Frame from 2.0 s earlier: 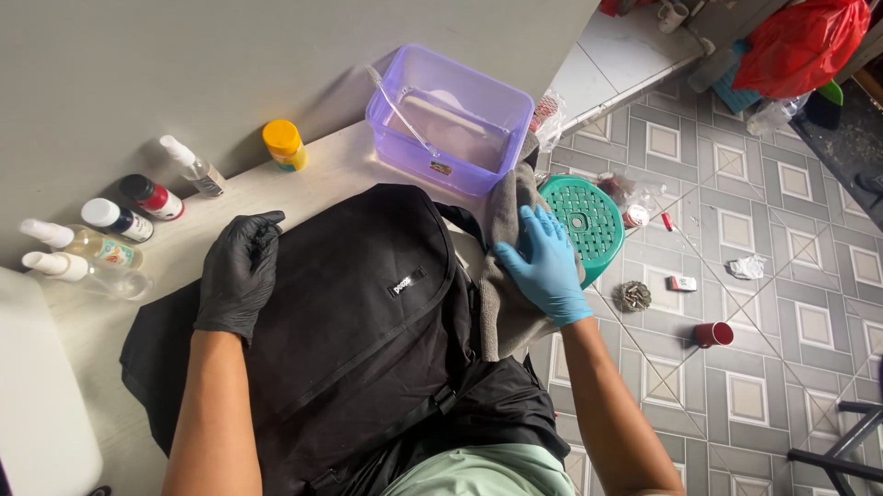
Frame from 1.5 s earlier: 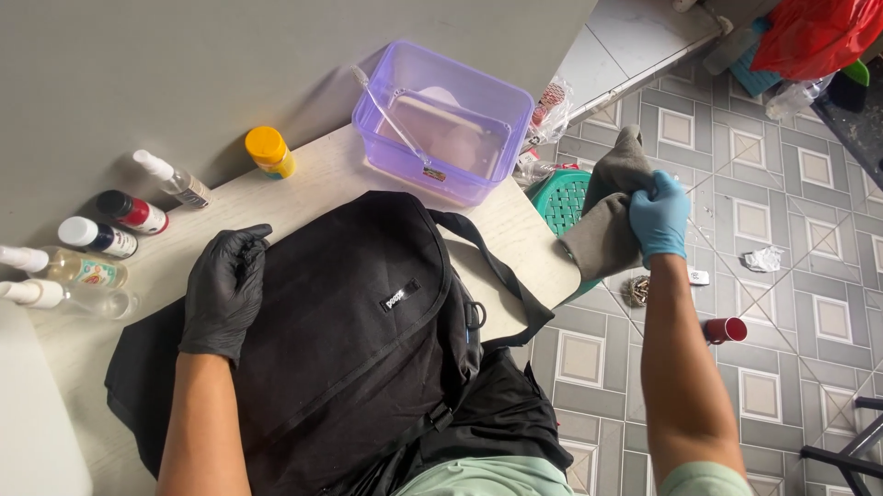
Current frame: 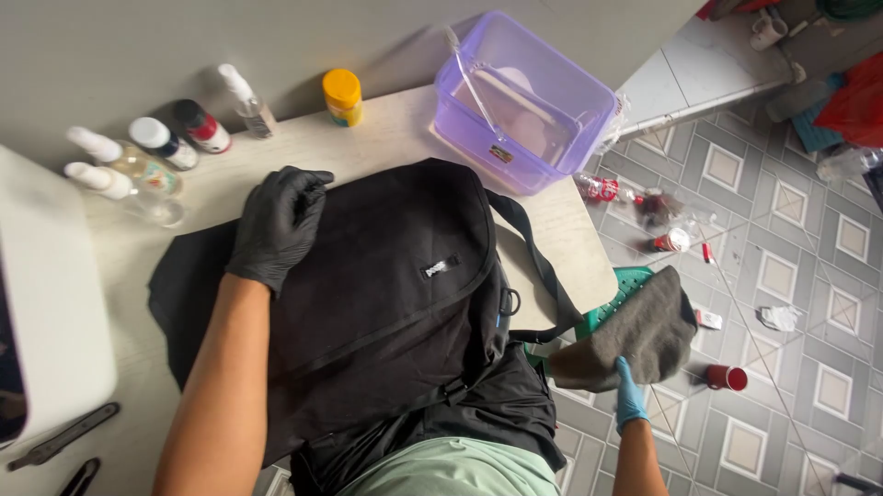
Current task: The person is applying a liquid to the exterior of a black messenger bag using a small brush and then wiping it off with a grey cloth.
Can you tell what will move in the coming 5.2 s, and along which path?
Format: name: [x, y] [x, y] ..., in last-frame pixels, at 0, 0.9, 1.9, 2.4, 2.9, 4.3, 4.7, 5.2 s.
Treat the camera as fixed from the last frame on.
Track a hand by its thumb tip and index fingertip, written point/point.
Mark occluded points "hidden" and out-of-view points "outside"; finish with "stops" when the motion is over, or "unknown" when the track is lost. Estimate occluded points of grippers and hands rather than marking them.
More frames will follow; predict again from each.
clear-handled toothbrush: [472, 85] [475, 84] [526, 136] [442, 242] [421, 196] [443, 264] [552, 113] [542, 107]
right hand: [623, 356]/[624, 364] [460, 81]/[488, 61] [545, 162]/[535, 138] [456, 256]/[434, 229] [439, 215]/[423, 187] [472, 284]/[454, 258] [559, 122]/[556, 106] [559, 139]/[548, 118]

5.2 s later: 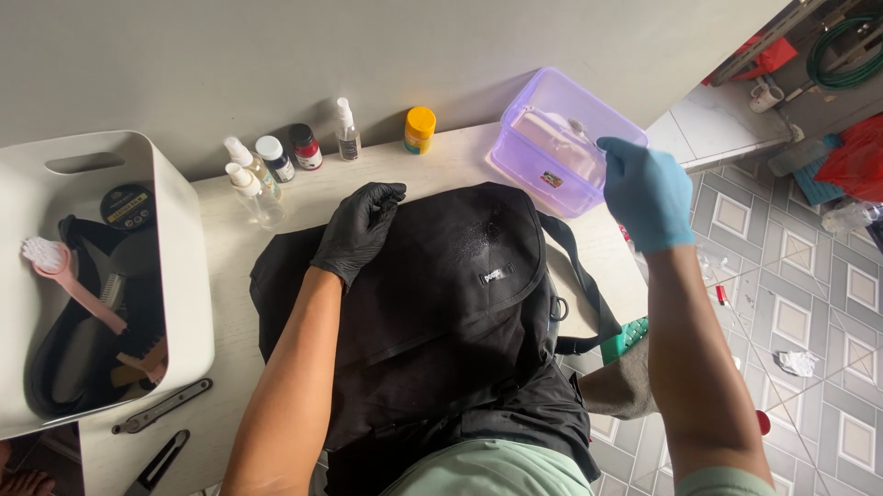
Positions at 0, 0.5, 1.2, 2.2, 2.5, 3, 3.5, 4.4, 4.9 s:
clear-handled toothbrush: [590, 143] [501, 292] [471, 308] [549, 291] [560, 280] [507, 298] [512, 226] [510, 196] [451, 241]
right hand: [605, 169]/[594, 153] [535, 311]/[523, 286] [506, 316]/[490, 292] [558, 327]/[544, 309] [569, 321]/[552, 301] [535, 300]/[521, 286] [522, 260]/[500, 241] [502, 220]/[488, 205] [490, 238]/[473, 220]

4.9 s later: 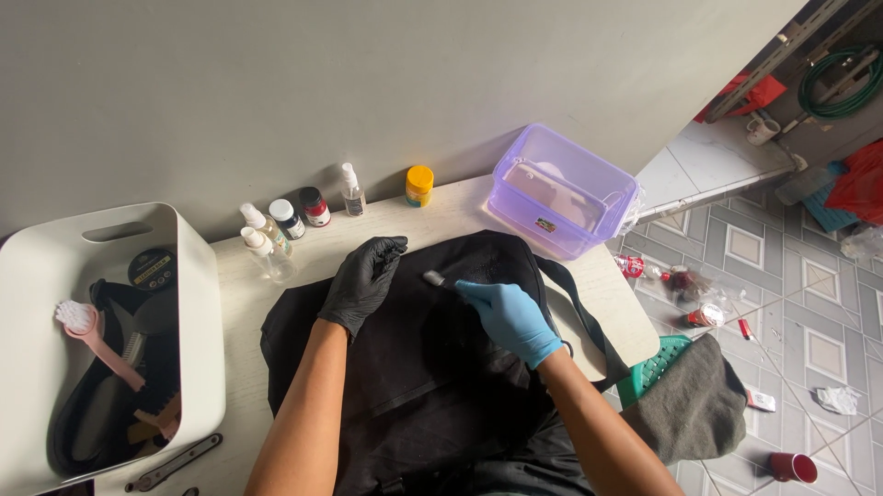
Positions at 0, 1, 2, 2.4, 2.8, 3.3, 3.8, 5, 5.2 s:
clear-handled toothbrush: [453, 288] [465, 336] [525, 338] [559, 312] [519, 334] [509, 286] [475, 307] [493, 312] [493, 312]
left hand: [400, 256]/[408, 244] [399, 257]/[407, 244] [397, 256]/[405, 245] [398, 256]/[406, 242] [397, 256]/[406, 244] [398, 256]/[407, 244] [407, 257]/[409, 250] [405, 248]/[403, 231] [406, 246]/[385, 211]
right hand: [490, 283]/[472, 266] [494, 323]/[480, 314] [547, 349]/[532, 334] [572, 338]/[563, 335] [550, 331]/[543, 319] [517, 314]/[506, 303] [501, 313]/[488, 298] [385, 295]/[392, 304] [381, 311]/[386, 315]

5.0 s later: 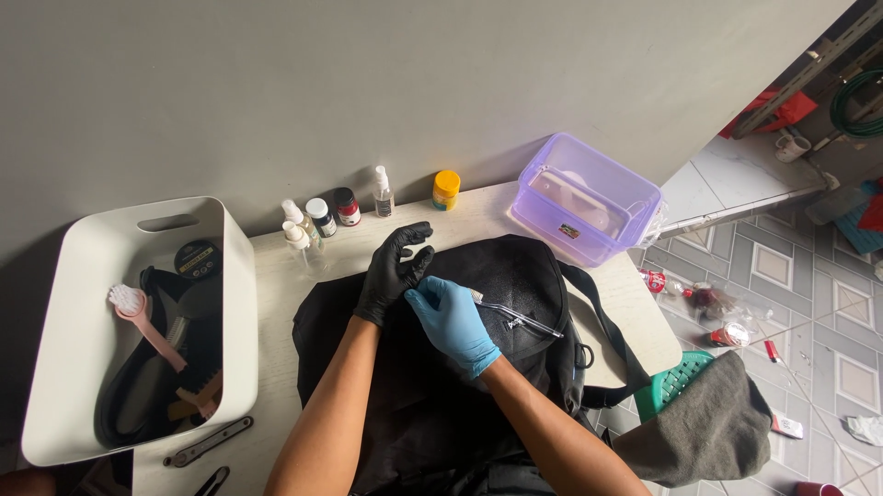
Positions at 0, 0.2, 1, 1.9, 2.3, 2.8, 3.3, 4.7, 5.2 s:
clear-handled toothbrush: [516, 314] [516, 314] [516, 314] [516, 314] [516, 314] [516, 314] [516, 314] [551, 305] [465, 326]
left hand: [431, 250]/[431, 234] [433, 248]/[415, 214] [441, 251]/[373, 198] [443, 251]/[390, 195] [446, 259]/[408, 203] [450, 258]/[411, 204] [453, 260]/[397, 201] [441, 265]/[427, 217] [439, 264]/[426, 215]
right hand: [411, 294]/[417, 304] [407, 310]/[411, 314] [418, 287]/[421, 295] [415, 303]/[418, 304] [414, 304]/[412, 292] [420, 297]/[418, 297] [404, 319]/[406, 315] [561, 332]/[544, 315] [502, 311]/[489, 303]

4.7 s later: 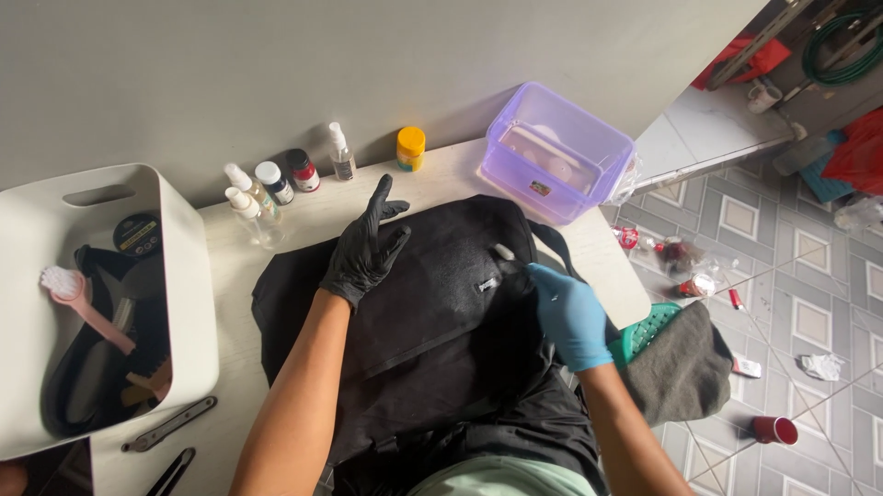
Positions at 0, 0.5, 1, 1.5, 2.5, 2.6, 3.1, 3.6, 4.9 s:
grey cloth: [677, 365] [677, 365] [677, 365] [677, 365] [677, 365] [677, 365] [677, 365] [677, 365] [608, 340]
clear-handled toothbrush: [523, 265] [435, 290] [497, 204] [457, 239] [509, 123] [508, 124] [510, 138] stops
right hand: [533, 291]/[516, 275] [472, 273]/[460, 265] [502, 227]/[491, 218] [478, 242]/[467, 232] [517, 136]/[516, 128] [516, 134]/[514, 127] [524, 147]/[527, 144] [708, 275]/[767, 261] [621, 326]/[615, 330]

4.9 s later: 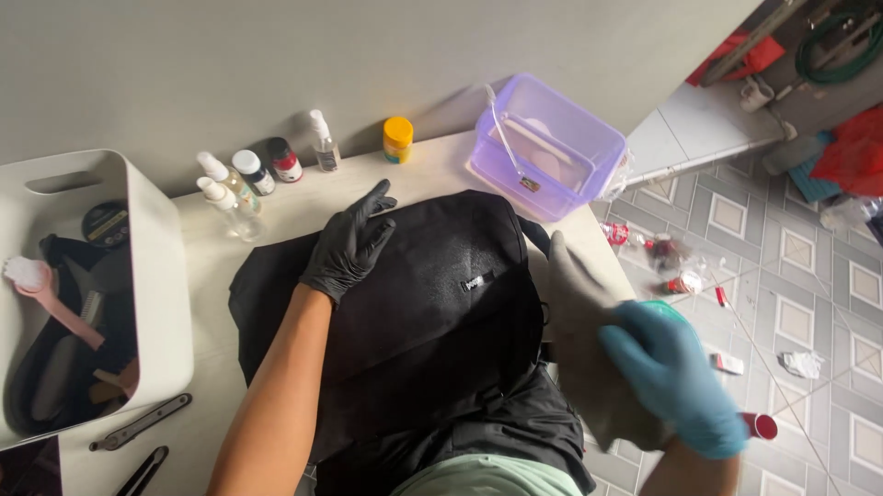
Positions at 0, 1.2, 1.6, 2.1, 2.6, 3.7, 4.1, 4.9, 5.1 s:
grey cloth: [600, 344] [499, 312] [435, 267] [494, 270] [489, 311] [655, 343] [792, 345] [667, 365] [671, 368]
left hand: [391, 223]/[384, 180] [394, 226]/[394, 190] [379, 212]/[385, 181] [376, 211]/[380, 182] [377, 211]/[379, 184] [379, 211]/[382, 184] [384, 209]/[388, 183] [382, 213]/[385, 185] [391, 223]/[393, 190]
right hand: [613, 330]/[607, 333] [462, 335]/[452, 285] [389, 310]/[377, 251] [467, 287]/[467, 236] [465, 352]/[451, 296] [739, 367]/[721, 357] [847, 372]/[830, 375] [657, 344]/[684, 337] [658, 320]/[685, 302]

